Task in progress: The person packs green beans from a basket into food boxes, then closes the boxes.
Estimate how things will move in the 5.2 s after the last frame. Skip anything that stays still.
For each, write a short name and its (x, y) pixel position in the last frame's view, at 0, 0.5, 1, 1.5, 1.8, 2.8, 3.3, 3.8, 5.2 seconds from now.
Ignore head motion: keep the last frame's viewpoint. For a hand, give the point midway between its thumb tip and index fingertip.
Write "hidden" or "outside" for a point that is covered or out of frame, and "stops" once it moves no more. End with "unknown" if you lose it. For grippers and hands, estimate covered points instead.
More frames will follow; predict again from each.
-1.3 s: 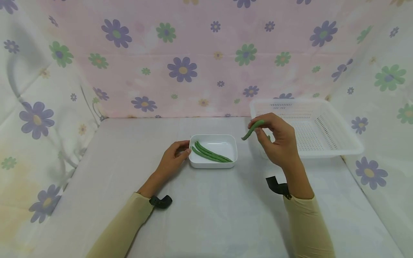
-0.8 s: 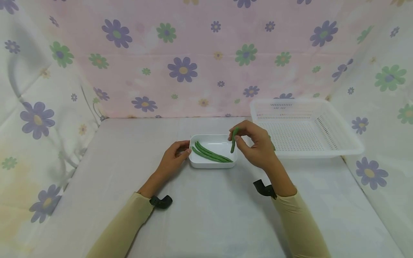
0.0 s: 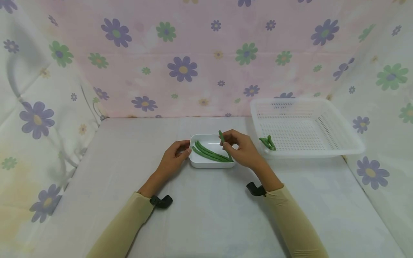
green bean: (223, 141) (215, 143) (211, 148) stops
right hand: (217, 142) (215, 147) (215, 152) (215, 153) (215, 153) (232, 141) (265, 129) (273, 133) (269, 144)

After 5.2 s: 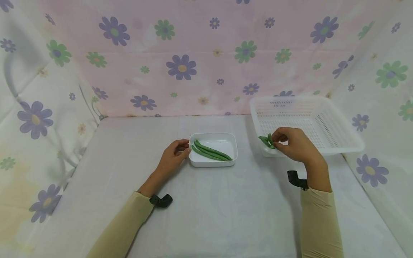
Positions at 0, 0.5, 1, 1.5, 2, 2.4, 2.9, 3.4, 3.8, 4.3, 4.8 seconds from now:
green bean: (270, 140) (272, 136) (272, 127) (270, 121) (260, 121) (248, 125) (228, 134) (219, 140) (218, 141) (214, 144) (212, 144)
right hand: (269, 143) (269, 139) (270, 130) (268, 123) (258, 123) (245, 127) (226, 137) (218, 143) (216, 148) (216, 150) (215, 151)

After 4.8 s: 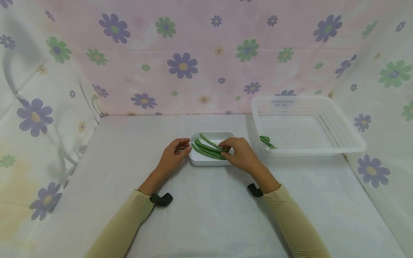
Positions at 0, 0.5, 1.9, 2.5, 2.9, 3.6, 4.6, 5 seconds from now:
right hand: (216, 150) (216, 152) (217, 149) (218, 143) (234, 135) (260, 125) (265, 137) (264, 140)

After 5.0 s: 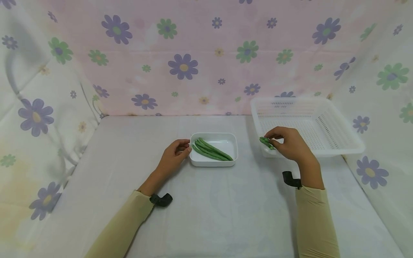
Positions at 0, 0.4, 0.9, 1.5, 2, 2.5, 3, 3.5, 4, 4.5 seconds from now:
green bean: (266, 140) (266, 140) (268, 134) (270, 127) (267, 121) (259, 119) (244, 125) (231, 133) (223, 139) (219, 145)
right hand: (263, 140) (264, 140) (265, 136) (267, 129) (264, 124) (255, 123) (241, 130) (227, 139) (220, 145) (217, 149)

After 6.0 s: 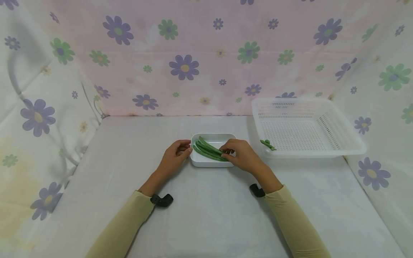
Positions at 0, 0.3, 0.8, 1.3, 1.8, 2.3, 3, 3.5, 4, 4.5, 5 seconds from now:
right hand: (216, 154) (216, 154) (216, 155) (216, 155) (218, 155) (221, 149) (248, 134) (267, 129) (269, 137) (266, 143) (265, 142)

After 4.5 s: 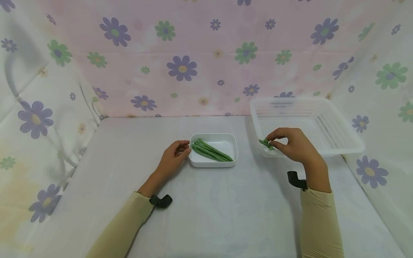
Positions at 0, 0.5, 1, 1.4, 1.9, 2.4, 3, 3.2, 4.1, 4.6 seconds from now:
green bean: (266, 143) (266, 143) (266, 142) (267, 138) (269, 134) (271, 129) (260, 127) (248, 131) (229, 142) (225, 144)
right hand: (265, 143) (263, 142) (265, 141) (266, 138) (268, 134) (271, 123) (261, 123) (247, 128) (225, 140) (219, 143)

